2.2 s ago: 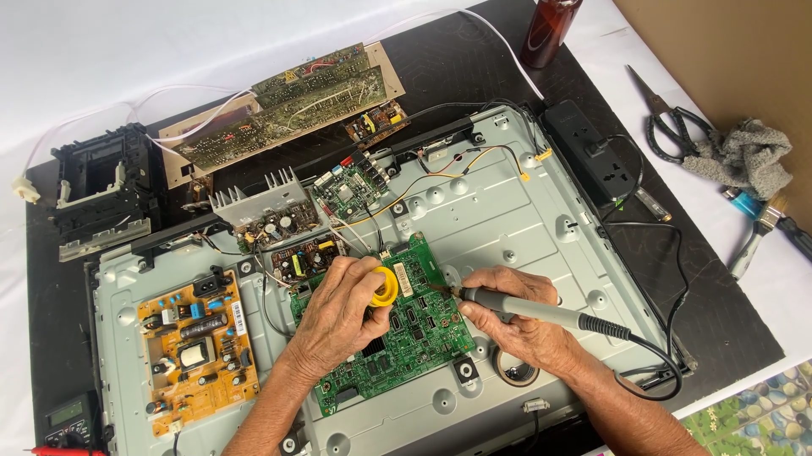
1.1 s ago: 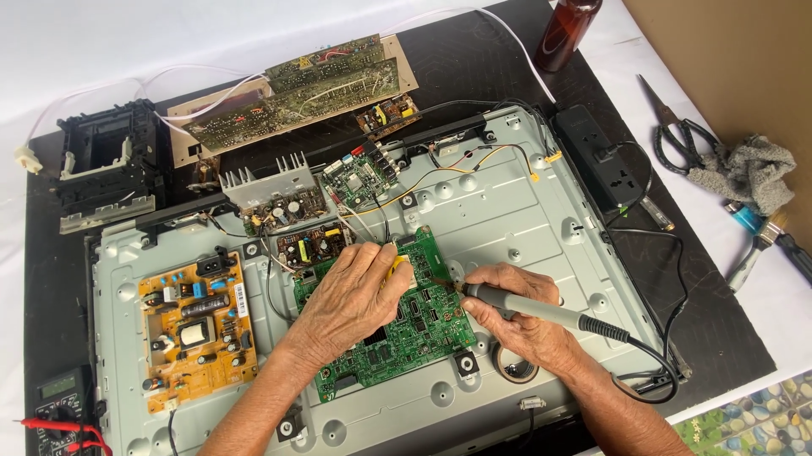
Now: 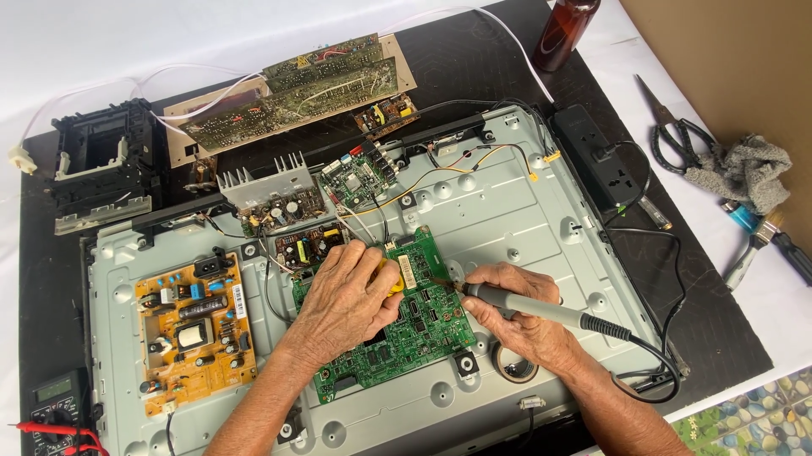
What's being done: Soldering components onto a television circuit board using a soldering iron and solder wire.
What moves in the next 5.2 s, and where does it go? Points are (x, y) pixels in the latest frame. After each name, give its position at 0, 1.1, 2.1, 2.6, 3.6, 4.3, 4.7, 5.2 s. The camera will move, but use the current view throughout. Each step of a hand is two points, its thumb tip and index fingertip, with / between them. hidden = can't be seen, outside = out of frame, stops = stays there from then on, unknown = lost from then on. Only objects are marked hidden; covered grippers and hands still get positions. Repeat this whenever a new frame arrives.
grey soldering iron: (538, 308) (538, 311) (536, 308) (538, 306) (538, 306) (536, 309) (589, 321) (503, 301)
yellow solder wire spool: (393, 279) (392, 287) (391, 287) (390, 289) (392, 284) (380, 278) (374, 274) (381, 285)
left hand: (402, 289)/(390, 276) (393, 292)/(394, 272) (389, 293)/(392, 274) (383, 286)/(387, 278) (390, 292)/(394, 269) (383, 285)/(384, 265) (379, 286)/(377, 257) (397, 303)/(387, 266)
right hand: (463, 294)/(467, 281) (464, 296)/(468, 283) (461, 296)/(468, 281) (465, 303)/(471, 280) (465, 294)/(468, 281) (463, 296)/(468, 280) (508, 288)/(512, 275) (439, 294)/(433, 265)

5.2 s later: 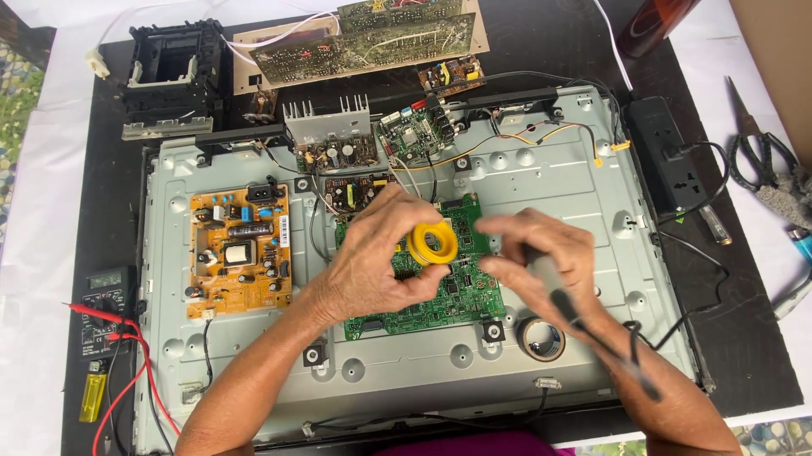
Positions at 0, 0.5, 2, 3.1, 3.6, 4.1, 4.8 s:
grey soldering iron: (551, 281) (511, 316) (494, 244) (522, 219) (520, 221) (507, 237) (498, 253)
yellow solder wire spool: (433, 242) (425, 265) (354, 220) (347, 244) (349, 241) (334, 238) (327, 238)
left hand: (444, 262)/(442, 224) (437, 280)/(437, 259) (370, 234)/(363, 227) (345, 263)/(357, 234) (348, 261)/(360, 220) (336, 262)/(348, 218) (333, 258)/(341, 224)
right hand: (485, 263)/(486, 234) (455, 269)/(452, 270) (447, 209)/(455, 223) (431, 245)/(435, 232) (436, 248)/(442, 220) (436, 256)/(437, 229) (431, 259)/(431, 240)

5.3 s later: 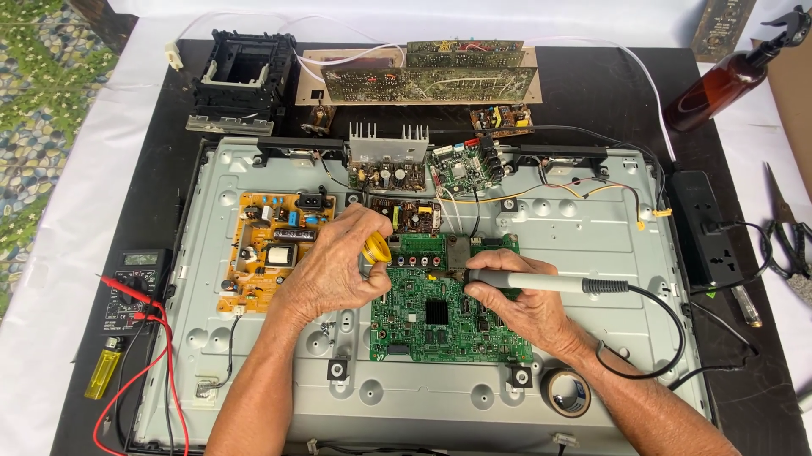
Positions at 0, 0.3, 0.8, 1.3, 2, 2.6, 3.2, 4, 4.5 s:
yellow solder wire spool: (376, 250) (377, 253) (375, 255) (373, 254) (362, 250) (363, 252) (357, 268) (352, 275) (351, 280)
left hand: (376, 267)/(392, 235) (378, 270)/(392, 238) (379, 271)/(389, 240) (372, 273)/(386, 242) (367, 265)/(378, 237) (369, 270)/(377, 242) (361, 281)/(367, 259) (352, 292)/(360, 259) (352, 295)/(363, 267)

